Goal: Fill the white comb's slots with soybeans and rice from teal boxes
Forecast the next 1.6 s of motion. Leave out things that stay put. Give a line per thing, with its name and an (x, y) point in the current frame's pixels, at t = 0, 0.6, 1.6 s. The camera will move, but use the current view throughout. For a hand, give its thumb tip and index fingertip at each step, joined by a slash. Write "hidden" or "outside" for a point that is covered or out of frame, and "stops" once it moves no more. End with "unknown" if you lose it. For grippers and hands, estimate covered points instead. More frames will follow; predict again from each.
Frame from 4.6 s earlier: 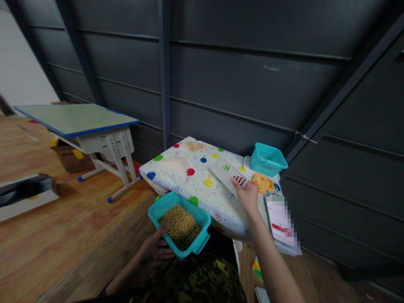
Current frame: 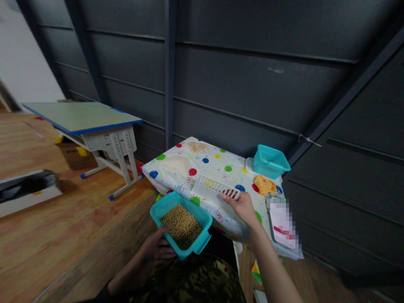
white slotted comb: (214, 190) (224, 190) (200, 164)
right hand: (222, 194)/(228, 202) (229, 195)/(231, 199) (204, 173)/(203, 162)

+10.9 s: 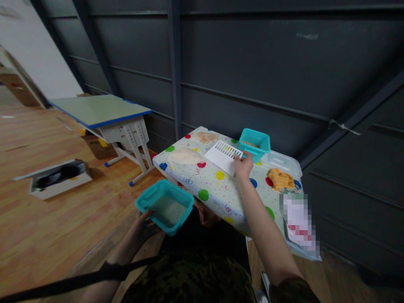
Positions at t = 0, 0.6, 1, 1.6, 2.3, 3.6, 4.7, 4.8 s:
white slotted comb: (224, 157) (215, 163) (223, 157) (216, 163) (208, 170) (203, 174) (207, 166) (204, 168)
teal box of rice: (165, 206) (173, 200) (174, 199) (175, 200) (175, 199) (175, 199) (170, 196) (170, 196)
left hand: (157, 211)/(153, 207) (165, 201)/(161, 198) (166, 199)/(161, 197) (167, 200)/(162, 196) (166, 200)/(161, 196) (165, 199)/(161, 197) (159, 195)/(157, 193) (159, 194)/(156, 193)
right hand: (236, 156)/(240, 152) (226, 161)/(228, 158) (234, 157)/(237, 155) (226, 163)/(230, 159) (216, 170)/(221, 165) (210, 174)/(216, 169) (213, 166)/(221, 162) (210, 167)/(217, 163)

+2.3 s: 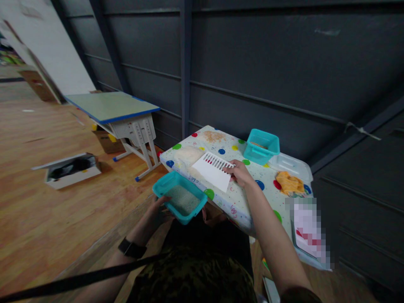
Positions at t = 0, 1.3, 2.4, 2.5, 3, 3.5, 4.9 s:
white slotted comb: (214, 170) (209, 173) (214, 166) (211, 167) (213, 165) (204, 165) (194, 163)
teal box of rice: (181, 197) (180, 196) (175, 193) (175, 193) (176, 193) (173, 192) (170, 190)
left hand: (172, 197)/(167, 193) (171, 196)/(167, 194) (165, 191)/(163, 189) (165, 191)/(162, 189) (164, 190)/(162, 189) (163, 191)/(161, 189) (159, 189)/(157, 187)
right hand: (223, 169)/(228, 165) (216, 174)/(223, 169) (219, 166)/(227, 162) (216, 167)/(224, 163) (220, 164)/(227, 161) (209, 164)/(218, 161) (201, 162)/(210, 158)

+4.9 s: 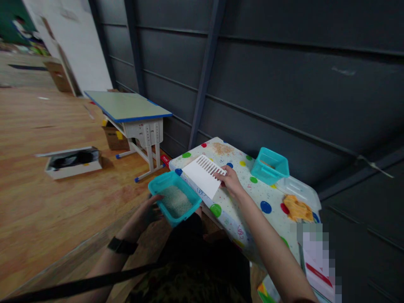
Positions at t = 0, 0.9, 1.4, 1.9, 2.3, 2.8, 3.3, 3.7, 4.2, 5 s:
white slotted comb: (204, 175) (230, 170) (231, 171) (221, 180) (224, 182) (229, 188) (223, 193) (223, 190) (217, 188) (213, 186)
teal box of rice: (175, 199) (177, 201) (180, 204) (180, 204) (180, 204) (182, 207) (183, 206) (182, 205) (180, 202) (177, 199)
left hand: (165, 196)/(162, 194) (168, 199)/(163, 196) (172, 201)/(165, 198) (173, 201)/(167, 198) (173, 202)/(166, 197) (174, 205)/(167, 200) (175, 205)/(169, 198) (174, 203)/(168, 197) (172, 200)/(165, 195) (169, 199)/(163, 195)
right hand: (212, 175)/(220, 172) (237, 171)/(243, 171) (239, 172)/(245, 173) (230, 179)/(235, 178) (231, 182)/(237, 182) (238, 186)/(244, 187) (232, 191)/(238, 193) (232, 188)/(238, 190) (226, 185)/(231, 186) (220, 185)/(226, 185)

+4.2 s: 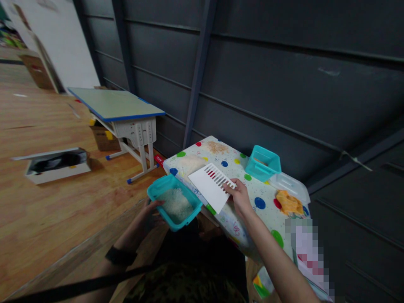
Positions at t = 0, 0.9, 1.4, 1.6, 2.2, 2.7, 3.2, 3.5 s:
white slotted comb: (212, 186) (208, 184) (208, 181) (208, 174) (200, 173) (201, 164) (194, 168) (193, 169)
teal box of rice: (175, 202) (172, 200) (170, 198) (169, 198) (169, 197) (167, 194) stops
left hand: (167, 201)/(160, 195) (164, 199)/(157, 195) (161, 197)/(156, 193) (160, 197)/(155, 193) (160, 195)/(155, 191) (156, 194)/(153, 189) stops
right hand: (221, 184)/(226, 184) (215, 183)/(221, 183) (216, 178)/(222, 179) (216, 172)/(223, 172) (208, 170)/(215, 170) (209, 162)/(215, 162) (202, 165)/(209, 164) (202, 167)/(208, 165)

